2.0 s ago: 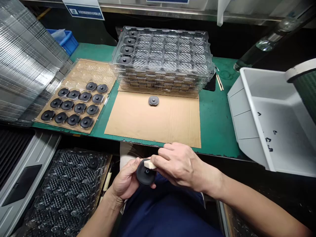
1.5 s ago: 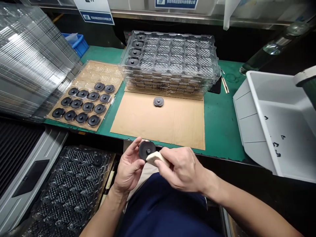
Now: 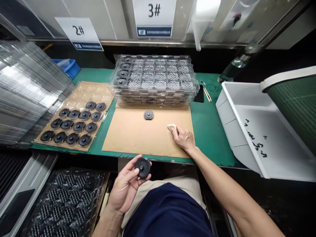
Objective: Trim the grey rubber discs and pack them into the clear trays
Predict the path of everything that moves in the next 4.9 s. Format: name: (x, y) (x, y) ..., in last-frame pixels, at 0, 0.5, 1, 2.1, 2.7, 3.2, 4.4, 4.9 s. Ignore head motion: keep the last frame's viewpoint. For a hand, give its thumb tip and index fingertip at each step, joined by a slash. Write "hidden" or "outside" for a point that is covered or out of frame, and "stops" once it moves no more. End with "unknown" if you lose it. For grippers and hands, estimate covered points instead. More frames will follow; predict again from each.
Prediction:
dark grey rubber disc: (142, 168) (128, 103) (133, 82) (136, 83) stops
dark grey rubber disc: (149, 115) (149, 115) (149, 115) (151, 168) (155, 178) (152, 176) (148, 178) (149, 179)
cream-colored trimming block: (172, 127) (170, 126) (170, 125) (160, 165) (165, 169) (164, 172) (161, 182) (163, 174)
left hand: (140, 167)/(140, 156) (126, 98)/(124, 96) (131, 68)/(132, 71) (156, 160)/(152, 164) (158, 191)/(152, 162) (155, 186)/(149, 163) (142, 171)/(149, 165) (144, 170)/(151, 165)
right hand: (172, 129)/(174, 133) (173, 128)/(172, 132) (174, 127)/(173, 131) (162, 163)/(165, 166) (167, 169)/(164, 172) (168, 179)/(172, 186) (165, 182)/(172, 188) (167, 179)/(172, 185)

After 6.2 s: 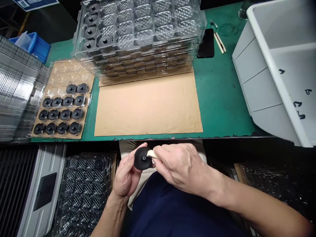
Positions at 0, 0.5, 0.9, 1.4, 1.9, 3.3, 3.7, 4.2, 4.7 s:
dark grey rubber disc: (143, 158) (141, 154) (146, 165) (140, 150) (145, 156) (135, 158) (137, 161) (140, 160) (143, 166)
cream-colored trimming block: (153, 154) (148, 149) (143, 159) (149, 145) (141, 142) (149, 161) (149, 160) (150, 159) (143, 158)
left hand: (133, 151)/(142, 144) (129, 149)/(138, 142) (141, 149)/(153, 153) (133, 151)/(135, 138) (142, 151)/(143, 142) (137, 169)/(130, 145) (129, 163)/(134, 145) (128, 154)/(137, 145) (132, 156)/(145, 151)
right hand: (156, 159)/(161, 163) (152, 157)/(156, 159) (151, 163)/(151, 157) (153, 148)/(158, 153) (146, 143)/(147, 145) (152, 164)/(160, 171) (153, 163)/(161, 170) (154, 165)/(163, 172) (150, 160)/(149, 157)

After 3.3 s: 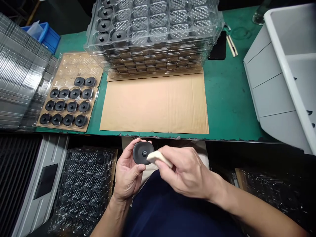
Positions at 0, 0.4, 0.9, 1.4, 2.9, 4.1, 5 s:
dark grey rubber disc: (144, 153) (145, 156) (147, 156) (150, 162) (150, 155) (143, 154) (164, 159)
cream-colored trimming block: (157, 157) (158, 156) (159, 155) (151, 154) (154, 147) (151, 146) (186, 100)
left hand: (146, 164)/(138, 140) (138, 158)/(142, 141) (136, 149)/(144, 141) (140, 151)/(152, 148) (141, 149)/(148, 140) (136, 157)/(137, 139) (174, 164)/(171, 150)
right hand: (161, 160)/(168, 168) (162, 159)/(170, 167) (162, 162)/(170, 169) (159, 156)/(156, 153) (159, 150)/(163, 153) (158, 148)/(163, 152) (187, 103)/(189, 108)

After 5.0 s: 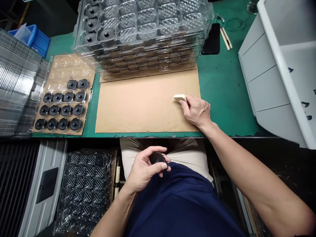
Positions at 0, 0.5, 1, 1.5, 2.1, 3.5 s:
dark grey rubber disc: (159, 160) (164, 161) (175, 157) (175, 157) (174, 159) hidden
cream-colored trimming block: (180, 97) (181, 97) (180, 96) (179, 97) (180, 97) (233, 162)
left hand: (169, 164)/(166, 150) (175, 163)/(166, 139) (154, 144)/(175, 141) (151, 144)/(175, 141) (151, 145)/(174, 142) unknown
right hand: (181, 101)/(184, 106) (182, 100)/(184, 104) (182, 100)/(183, 102) (181, 100)/(183, 103) (181, 101)/(183, 103) (238, 168)/(225, 160)

